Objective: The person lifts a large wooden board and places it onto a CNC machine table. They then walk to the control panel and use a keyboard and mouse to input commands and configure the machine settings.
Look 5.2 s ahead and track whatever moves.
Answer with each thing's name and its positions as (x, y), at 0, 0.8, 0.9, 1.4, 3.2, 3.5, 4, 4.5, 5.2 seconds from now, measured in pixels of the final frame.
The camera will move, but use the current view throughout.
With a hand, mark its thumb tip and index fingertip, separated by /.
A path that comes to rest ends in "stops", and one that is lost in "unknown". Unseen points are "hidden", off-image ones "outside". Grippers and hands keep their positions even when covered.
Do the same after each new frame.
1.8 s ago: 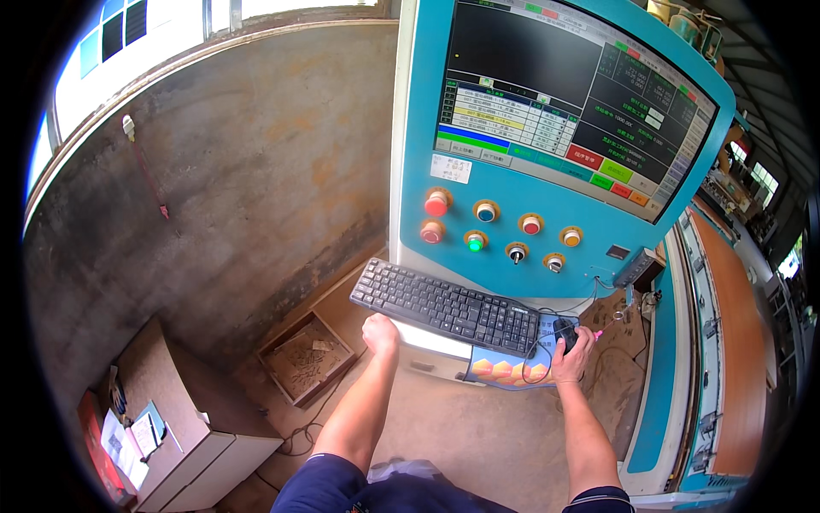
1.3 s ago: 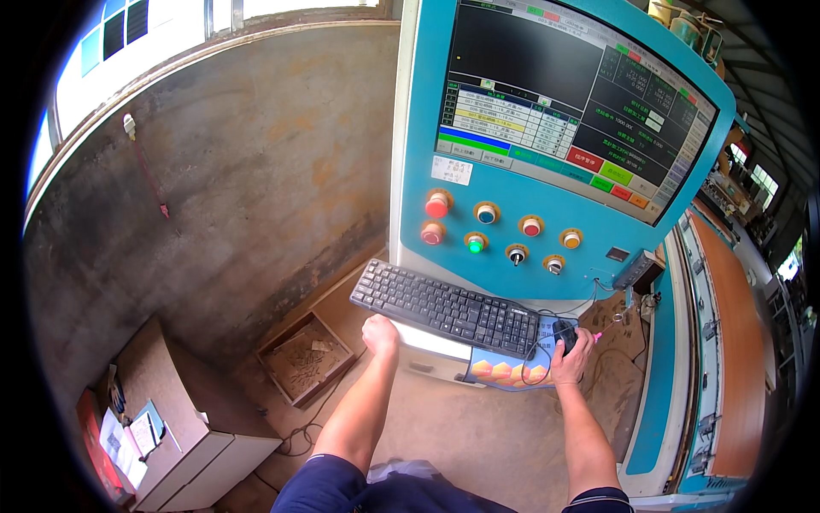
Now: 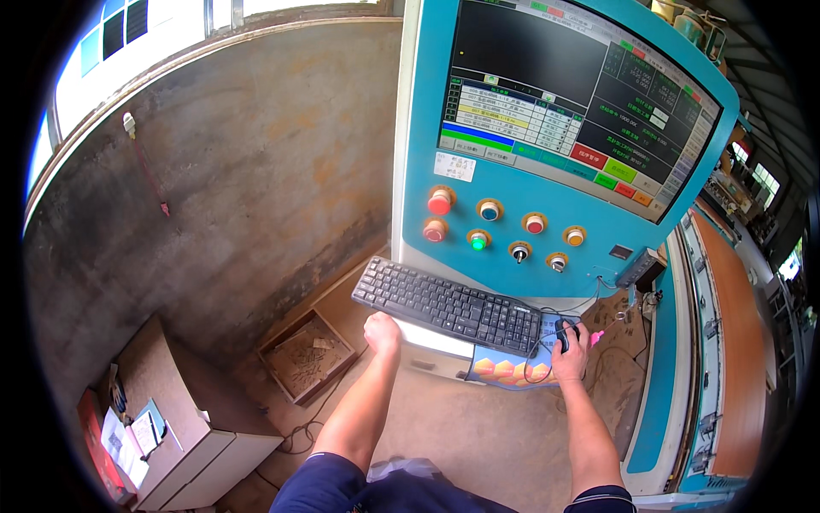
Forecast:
left hand: (379, 313)/(383, 318) (377, 314)/(384, 319) (376, 314)/(384, 319) (377, 314)/(384, 319) (378, 313)/(384, 318) (378, 313)/(384, 319) (379, 313)/(384, 319) (375, 313)/(386, 322) (486, 380)/(490, 367)

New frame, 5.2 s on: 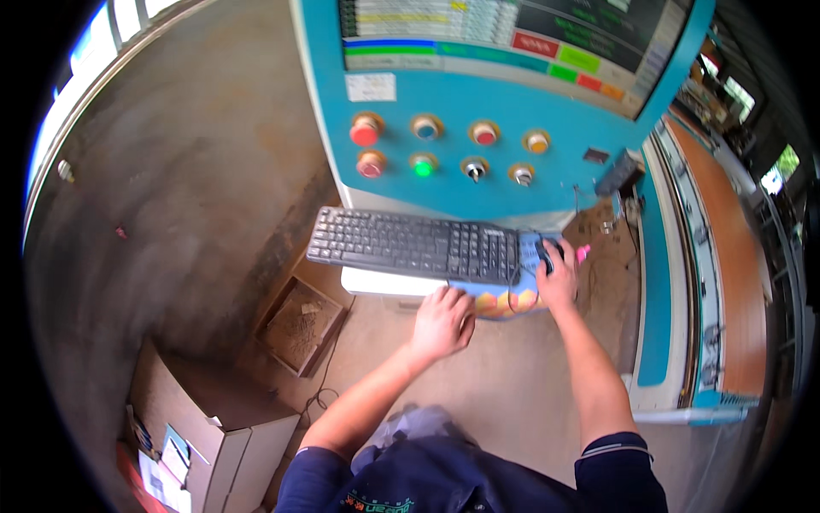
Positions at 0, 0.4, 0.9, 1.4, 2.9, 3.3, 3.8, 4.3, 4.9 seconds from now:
left hand: (470, 318)/(471, 303) (499, 299)/(495, 277) (517, 302)/(519, 279) (511, 300)/(507, 276) (501, 302)/(501, 275) (513, 304)/(519, 278) (504, 312)/(509, 292) (493, 318)/(500, 295) (490, 316)/(497, 297)

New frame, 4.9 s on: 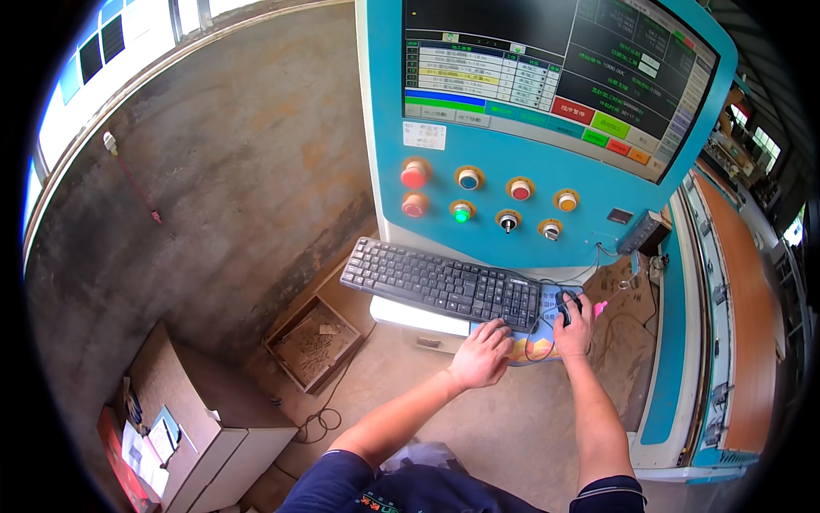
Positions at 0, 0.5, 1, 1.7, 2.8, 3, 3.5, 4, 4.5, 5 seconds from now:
left hand: (503, 359)/(512, 342) (505, 354)/(509, 340) (502, 350)/(504, 327) (533, 352)/(539, 327) (521, 341)/(524, 315) (529, 348)/(536, 325) (516, 347)/(521, 318) (529, 353)/(537, 328) (509, 397)/(518, 375) (366, 378)/(372, 392)

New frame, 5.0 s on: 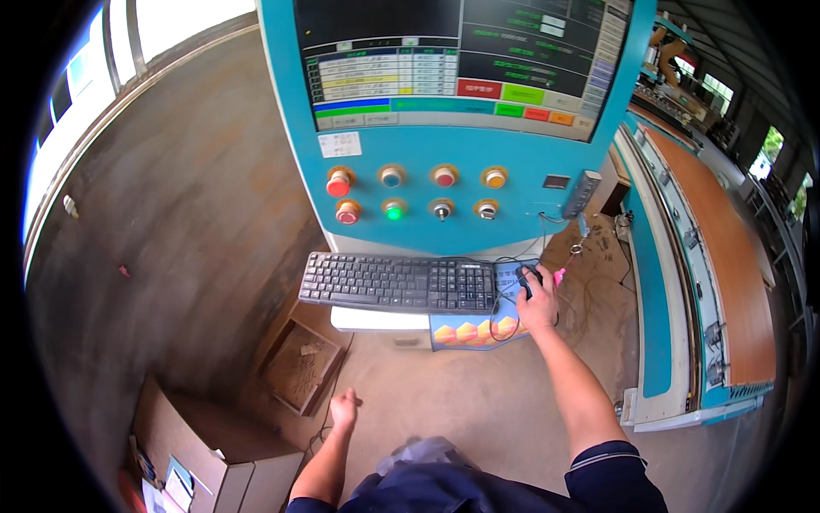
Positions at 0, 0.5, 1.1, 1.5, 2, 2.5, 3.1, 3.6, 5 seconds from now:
black computer mouse: (529, 278) (530, 278) (533, 278) (533, 277) (532, 279) (533, 279) (532, 280) (529, 279) (549, 287)
left hand: (350, 388)/(359, 401) (330, 305)/(339, 298) (334, 312)/(345, 313) (332, 312)/(343, 312) (329, 312)/(339, 311) (330, 310)/(340, 310) (330, 310)/(340, 310) (326, 306)/(334, 309) (418, 216)/(405, 216)
right hand: (523, 291)/(525, 272) (523, 291)/(526, 273) (528, 291)/(530, 271) (527, 291)/(530, 272) (526, 291)/(528, 272) (527, 292)/(529, 273) (526, 293)/(528, 275) (522, 292)/(525, 272) (576, 491)/(585, 486)

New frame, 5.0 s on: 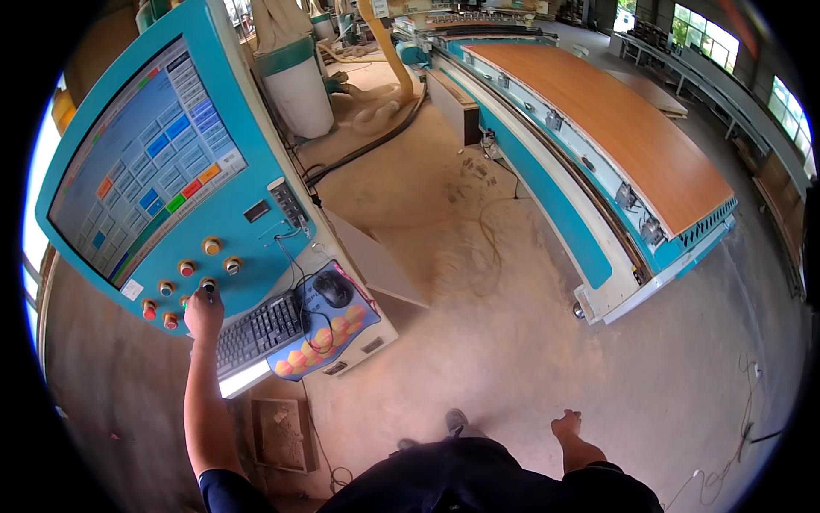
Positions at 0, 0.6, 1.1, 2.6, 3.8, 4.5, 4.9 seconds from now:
left hand: (215, 293)/(209, 298) (348, 336)/(338, 303) outside outside outside (721, 371)/(732, 363) (672, 230)/(673, 224)
right hand: (556, 423)/(564, 413) (481, 394)/(484, 382) (517, 407)/(522, 396) (511, 415)/(514, 406) (538, 433)/(544, 423) (577, 407)/(579, 403) (592, 393)/(595, 393)

